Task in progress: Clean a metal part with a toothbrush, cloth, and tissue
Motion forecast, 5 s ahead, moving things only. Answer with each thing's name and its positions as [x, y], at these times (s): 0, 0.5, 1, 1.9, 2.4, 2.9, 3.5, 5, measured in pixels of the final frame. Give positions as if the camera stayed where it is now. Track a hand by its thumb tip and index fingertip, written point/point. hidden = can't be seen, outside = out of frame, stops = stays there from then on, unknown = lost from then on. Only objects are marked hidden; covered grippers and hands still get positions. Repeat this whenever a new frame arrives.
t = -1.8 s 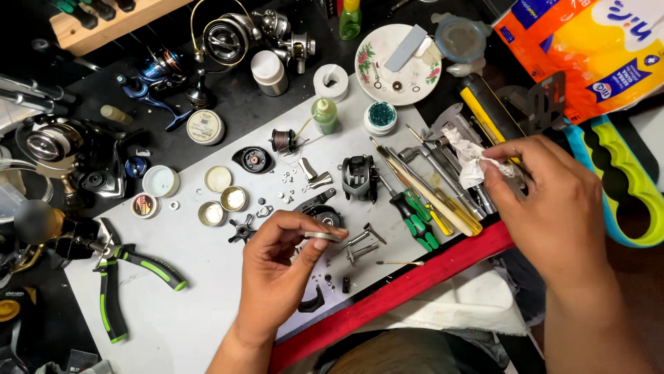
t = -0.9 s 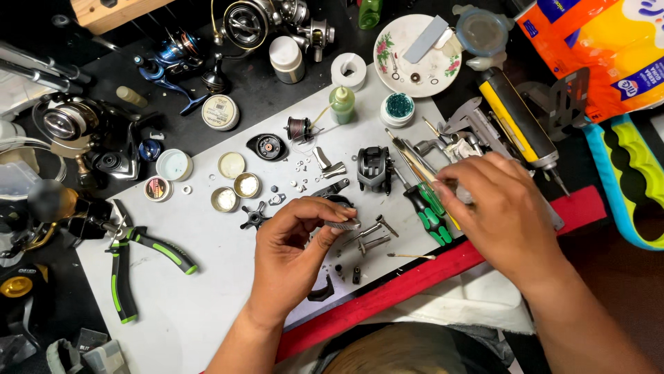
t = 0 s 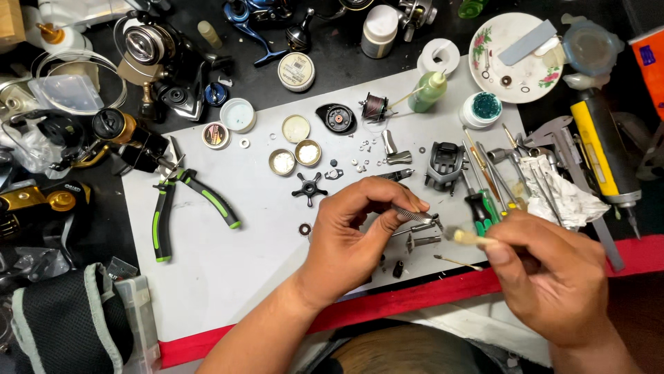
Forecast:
cream-handled toothbrush: [488, 242] [466, 201] [465, 200] [467, 233] [470, 226] [471, 191] [465, 198] [468, 242]
left hand: [403, 208]/[411, 208] [404, 210]/[411, 216] [404, 211]/[408, 219] [400, 213]/[399, 211] [400, 215]/[397, 213] [406, 210]/[405, 200] [410, 219]/[404, 213] [408, 222]/[396, 212]
right hand: [492, 246]/[490, 253] [481, 216]/[483, 232] [477, 212]/[480, 222] [469, 228]/[468, 240] [474, 227]/[473, 241] [482, 198]/[475, 214] [480, 209]/[477, 223] [474, 230]/[470, 242]

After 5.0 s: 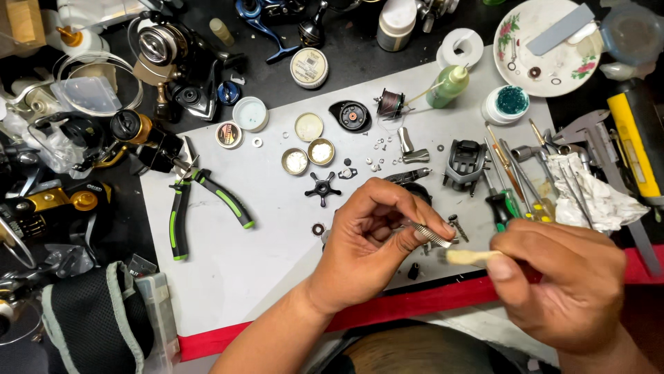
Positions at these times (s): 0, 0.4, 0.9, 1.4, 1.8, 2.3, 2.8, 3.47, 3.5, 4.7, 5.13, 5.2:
round metal gear: [433, 236] [436, 233] [435, 233] [429, 237] [432, 237] [429, 224] [430, 226] [433, 218] [434, 219] [446, 224] [452, 242] [454, 242]
crumpled white tissue: [591, 195] [591, 195] [591, 195] [591, 195] [591, 195] [591, 195] [591, 195] [591, 195] [591, 195] [652, 179] [448, 220] [453, 223]
cream-handled toothbrush: [490, 257] [491, 216] [476, 235] [476, 246] [498, 220] [491, 208] [497, 208] [560, 218] [551, 218] [527, 185] stops
left hand: [425, 231]/[412, 221] [426, 230]/[427, 225] [425, 229]/[415, 221] [431, 232]/[432, 224] [426, 231]/[417, 222] [424, 227]/[418, 209] [428, 224]/[421, 210] [434, 218]/[426, 204] [436, 220]/[429, 205] [446, 228]/[442, 209] [450, 245]/[446, 236] [450, 247]/[447, 237]
right hand: [495, 240]/[491, 251] [502, 225]/[498, 240] [490, 231]/[490, 243] [493, 239]/[490, 251] [503, 229]/[496, 240] [501, 217]/[496, 227] [514, 213]/[509, 231] [563, 224]/[560, 201] [554, 226]/[551, 206] [647, 216]/[658, 214] [466, 245]/[470, 232] [469, 246]/[476, 239]

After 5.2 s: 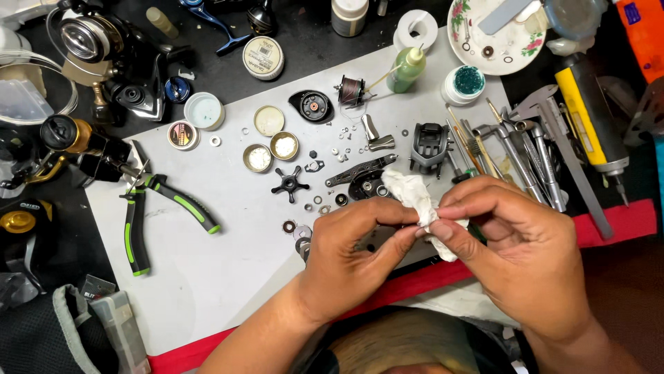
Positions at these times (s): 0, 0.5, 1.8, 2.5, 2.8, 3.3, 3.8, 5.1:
crumpled white tissue: [420, 206] [447, 211] [430, 214] [478, 223] [453, 224] [463, 226] [469, 227] [473, 222]
left hand: [420, 231]/[415, 221] [425, 227]/[420, 210] [428, 228]/[422, 216] [426, 223]/[426, 211] [427, 229]/[405, 198] [426, 224]/[409, 167] [426, 232]/[410, 181] [429, 231]/[412, 172]
right hand: [439, 228]/[444, 220] [475, 203]/[479, 211] [445, 218]/[447, 208] [478, 215]/[491, 195] [442, 229]/[441, 211] [450, 211]/[452, 200] [435, 219]/[444, 219] [440, 213]/[447, 212]

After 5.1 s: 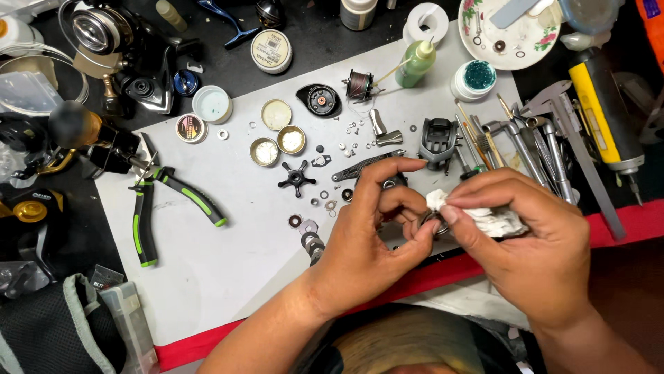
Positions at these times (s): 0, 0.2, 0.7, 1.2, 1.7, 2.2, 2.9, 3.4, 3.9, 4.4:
crumpled white tissue: [480, 218] [496, 213] [485, 212] [474, 227] [455, 227] [442, 207] [459, 200] [473, 221] [453, 220] [443, 201]
left hand: [435, 227]/[419, 167] [436, 229]/[417, 164] [431, 221]/[434, 205] [426, 214]/[429, 190] [420, 231]/[431, 192] [423, 227]/[435, 192] [422, 228]/[432, 190] [427, 235]/[438, 195] [421, 226]/[433, 192] [422, 228]/[434, 195]
right hand: [447, 209]/[454, 208] [462, 201]/[473, 203] [491, 190]/[495, 180] [452, 229]/[469, 226] [450, 254]/[469, 248] [441, 249]/[433, 222] [453, 244]/[447, 214] [467, 232]/[478, 215] [446, 264]/[449, 246] [445, 244]/[440, 216]

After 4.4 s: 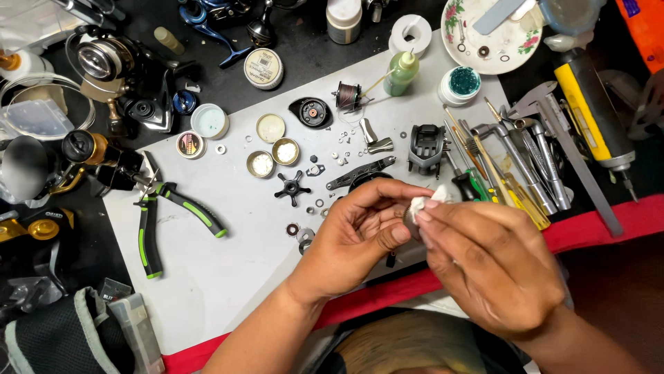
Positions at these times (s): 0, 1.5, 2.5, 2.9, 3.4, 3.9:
round metal gear: [414, 220] [371, 163] [366, 155] [365, 159] [365, 163] [371, 169]
crumpled white tissue: [428, 203] hidden [538, 129] stops
left hand: [410, 230]/[422, 197] [367, 194]/[335, 144] [359, 181]/[348, 137] [358, 179]/[350, 146] [359, 179]/[353, 155] [350, 178]/[363, 163]
right hand: [433, 245]/[427, 217] [389, 159]/[382, 141] [387, 145]/[384, 133] [388, 149]/[385, 137] [389, 159]/[388, 146] [379, 158]/[370, 146]

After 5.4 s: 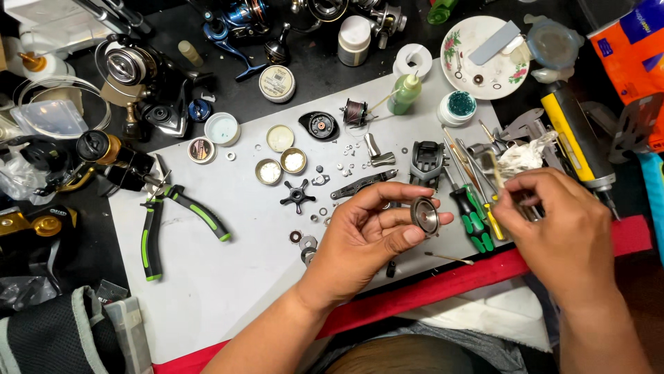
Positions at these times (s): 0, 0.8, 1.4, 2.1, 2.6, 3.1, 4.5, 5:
round metal gear: [424, 216] [431, 215] [426, 210] [440, 227] [455, 243] [443, 235] [458, 243] [449, 249]
crumpled white tissue: [525, 156] [525, 156] [525, 156] [531, 168] [515, 286] [475, 246] [479, 274] [480, 268]
cream-handled toothbrush: [499, 182] [482, 235] [534, 197] [517, 198] stops
left hand: [420, 233]/[424, 197] [431, 238]/[428, 198] [426, 232]/[424, 190] [436, 245]/[440, 202] [450, 262]/[454, 218] [441, 253]/[445, 215] [447, 264]/[451, 232] [449, 266]/[452, 231]
right hand: [507, 195]/[512, 191] [484, 239]/[500, 242] [520, 214]/[531, 202] [535, 180]/[553, 173] [498, 272]/[521, 272] [457, 265]/[456, 238] [460, 280]/[460, 258] [477, 284]/[468, 267]

